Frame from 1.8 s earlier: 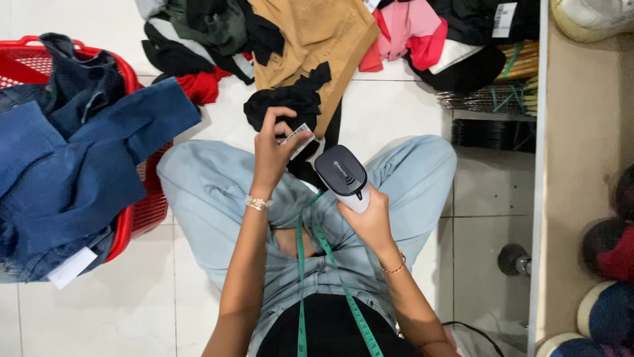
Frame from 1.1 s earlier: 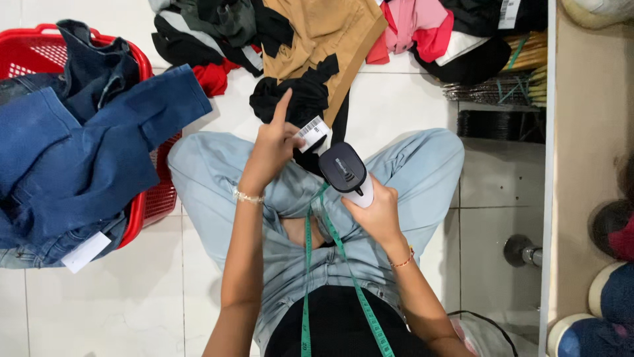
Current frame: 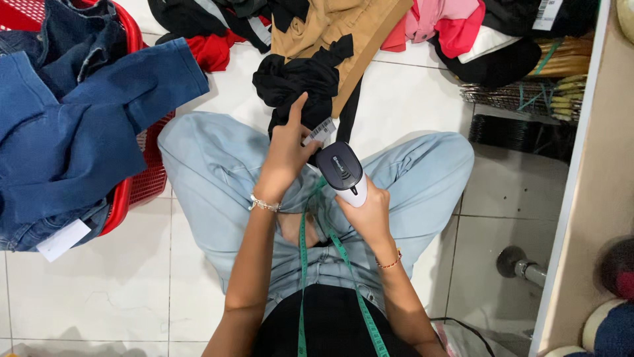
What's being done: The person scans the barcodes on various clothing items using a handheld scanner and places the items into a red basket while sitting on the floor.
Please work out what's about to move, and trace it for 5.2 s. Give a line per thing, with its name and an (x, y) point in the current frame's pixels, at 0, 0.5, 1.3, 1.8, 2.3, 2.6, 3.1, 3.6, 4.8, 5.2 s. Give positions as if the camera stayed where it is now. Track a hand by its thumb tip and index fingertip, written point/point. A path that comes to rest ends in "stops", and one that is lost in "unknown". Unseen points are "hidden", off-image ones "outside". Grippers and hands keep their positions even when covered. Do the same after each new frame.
handheld barcode scanner: (342, 172) (345, 156) (320, 162) (252, 187) (206, 184) (198, 182) (256, 167) (349, 142) (371, 142) (360, 161)
black garment: (299, 82) (303, 90) (258, 119) (54, 155) (48, 128) (49, 125) (34, 142) stops
tan trousers: (342, 25) (342, 25) (342, 25) (342, 25) (342, 25) (342, 25) (342, 25) (342, 25) (294, 68) (292, 70)
left hand: (319, 146)/(304, 100) (318, 116)/(288, 72) (256, 141)/(225, 123) outside (71, 155)/outside (85, 188)/(36, 167) (69, 142)/outside (316, 125)/(305, 108) (286, 117)/(260, 102) (308, 106)/(316, 103)
right hand: (341, 202)/(353, 186) (345, 183)/(353, 171) (320, 192)/(329, 177) (255, 219)/(264, 208) (216, 218)/(222, 204) (211, 216)/(219, 205) (260, 199)/(262, 190) (333, 171)/(347, 159) (362, 169)/(372, 154) (351, 191)/(362, 180)

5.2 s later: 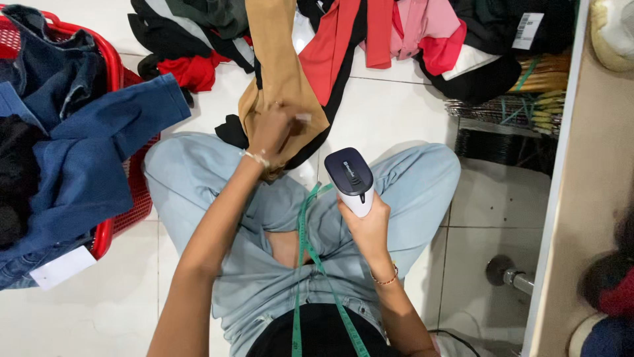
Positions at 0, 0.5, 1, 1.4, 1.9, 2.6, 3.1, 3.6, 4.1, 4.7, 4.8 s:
handheld barcode scanner: (351, 178) (345, 185) (342, 184) (338, 182) (341, 180) (343, 175) (335, 168) (303, 159) (246, 172) (283, 149) (289, 151)
tan trousers: (280, 89) (286, 93) (288, 90) (288, 93) (289, 88) (283, 94) (271, 83) (159, 133) (100, 131) (54, 144) (58, 152)
left hand: (297, 123)/(305, 120) (314, 143)/(315, 143) (304, 148)/(319, 135) (306, 153)/(320, 137) (303, 156)/(305, 119) (325, 133)/(283, 92) (276, 120)/(282, 103) (86, 219)/(72, 204) outside (241, 32)/outside (194, 12)/outside
right hand: (342, 207)/(353, 196) (340, 214)/(351, 206) (339, 215)/(350, 211) (335, 212)/(347, 205) (338, 212)/(350, 200) (340, 206)/(349, 198) (331, 199)/(340, 191) (297, 190)/(304, 183) (241, 201)/(254, 201) (275, 183)/(284, 168) (281, 185)/(291, 170)

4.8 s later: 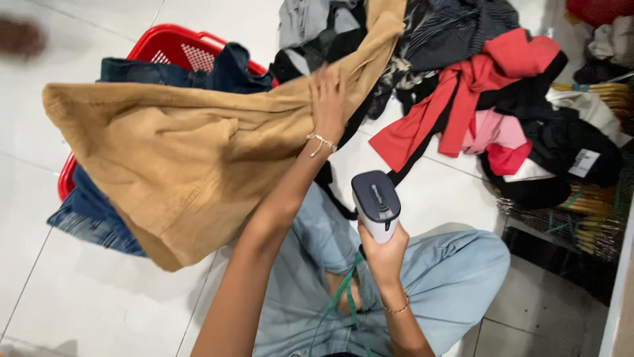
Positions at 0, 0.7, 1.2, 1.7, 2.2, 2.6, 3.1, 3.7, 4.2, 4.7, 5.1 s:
handheld barcode scanner: (376, 202) (364, 207) (337, 199) (329, 204) (346, 201) (357, 203) (399, 206) (414, 208) (433, 241) (406, 257) (418, 256)
tan trousers: (193, 149) (187, 150) (211, 157) (204, 153) (187, 155) (179, 144) (191, 166) stops
black garment with grey stripes: (297, 62) (297, 62) (297, 62) (297, 62) (297, 62) (297, 62) (297, 62) (328, 125) (330, 130) (333, 132) (385, 202)
dark green camouflage garment: (332, 45) (332, 45) (332, 45) (332, 45) (332, 45) (332, 45) (332, 45) (338, 109) (348, 171) (386, 168) (386, 168)
left hand: (344, 81)/(347, 57) (180, 166)/(108, 147) (129, 107)/(129, 106) (96, 96)/(101, 74) (224, 141)/(201, 112) (241, 148)/(210, 118) (379, 65)/(332, 40) (358, 182)/(358, 164) (361, 273)/(367, 249) (343, 145)/(324, 128) (356, 226)/(362, 203)
right hand: (361, 229)/(373, 218) (348, 234)/(356, 225) (325, 226)/(335, 221) (318, 231)/(330, 227) (332, 228)/(344, 226) (343, 229)/(357, 231) (383, 232)/(395, 226) (397, 232)/(411, 223) (417, 265)/(427, 263) (391, 283)/(402, 278) (401, 278)/(413, 274)

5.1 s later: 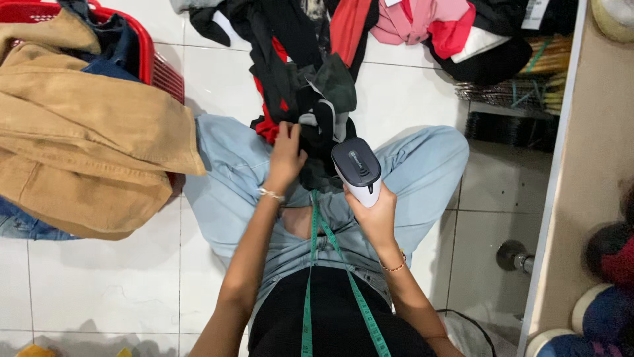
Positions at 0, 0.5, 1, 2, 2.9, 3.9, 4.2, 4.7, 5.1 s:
handheld barcode scanner: (358, 169) (346, 171) (352, 169) (348, 173) (349, 167) (270, 159) (281, 143) (306, 135) (295, 141)
black garment with grey stripes: (319, 124) (331, 124) (331, 131) (314, 133) (284, 161) (109, 121) (64, 130) (38, 141) outside
left hand: (303, 157)/(302, 131) (321, 78)/(316, 90) (303, 92)/(318, 104) (313, 138)/(319, 145) (242, 178)/(236, 176) (24, 143)/outside (78, 131)/outside (159, 120)/(152, 106) outside
right hand: (345, 195)/(357, 187) (337, 199)/(351, 194) (340, 196)/(353, 190) (341, 205)/(354, 192) (340, 194)/(353, 188) (269, 190)/(276, 172) (279, 178)/(292, 163) (298, 165)/(313, 158) (288, 170)/(298, 161)

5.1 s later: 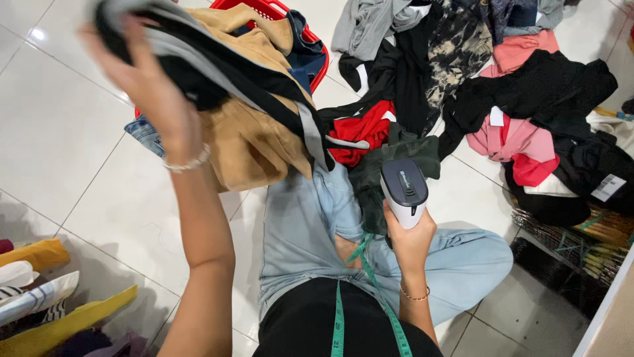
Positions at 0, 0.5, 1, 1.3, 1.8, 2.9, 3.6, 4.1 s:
handheld barcode scanner: (404, 189) (398, 191) (399, 201) (411, 208) (438, 220) (463, 226) (449, 225) (447, 226)
black garment with grey stripes: (203, 64) (229, 83) (194, 71) (179, 74) (295, 56) stops
dark green camouflage garment: (391, 159) (391, 159) (391, 159) (391, 159) (401, 166) (390, 161) (372, 175) (361, 168)
left hand: (128, 28)/(82, 30) (217, 45)/(184, 13) (239, 62)/(234, 39) (250, 56)/(228, 35) (403, 204)/(400, 165) (374, 158)/(371, 163) (414, 182)/(419, 179) (422, 185)/(417, 175)
right hand: (387, 208)/(396, 205) (380, 210)/(390, 210) (381, 221)/(392, 225) (392, 226)/(402, 232) (422, 238)/(430, 237) (439, 241)/(445, 252) (432, 242)/(437, 249) (430, 241)/(434, 251)

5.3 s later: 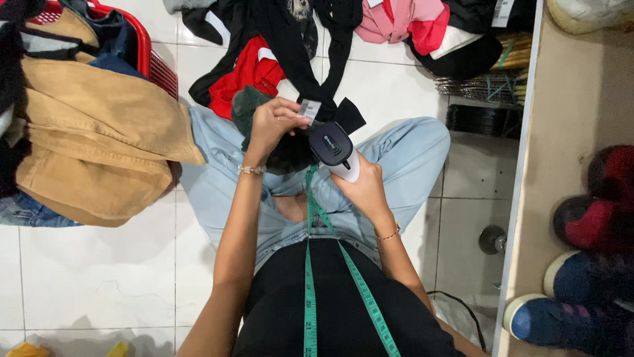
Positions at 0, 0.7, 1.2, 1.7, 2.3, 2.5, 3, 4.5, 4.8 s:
handheld barcode scanner: (334, 149) (338, 150) (337, 150) (338, 146) (341, 127) (341, 123) (306, 122) (312, 118) (324, 119)
dark green camouflage garment: (269, 129) (273, 129) (274, 127) (272, 122) (267, 129) (247, 129) outside outside outside
left hand: (312, 125)/(303, 111) (307, 128)/(310, 121) (308, 128)/(309, 120) (293, 133)/(295, 125) (268, 136)/(265, 119) (223, 133)/(214, 115) outside (65, 141)/(9, 118) (203, 116)/(164, 89)
right hand: (334, 178)/(344, 157) (339, 178)/(350, 169) (339, 179)/(348, 170) (339, 174)/(346, 167) (336, 154)/(348, 150) (334, 149)/(346, 147) (302, 147)/(316, 145) (305, 146)/(318, 137) (315, 146)/(328, 141)

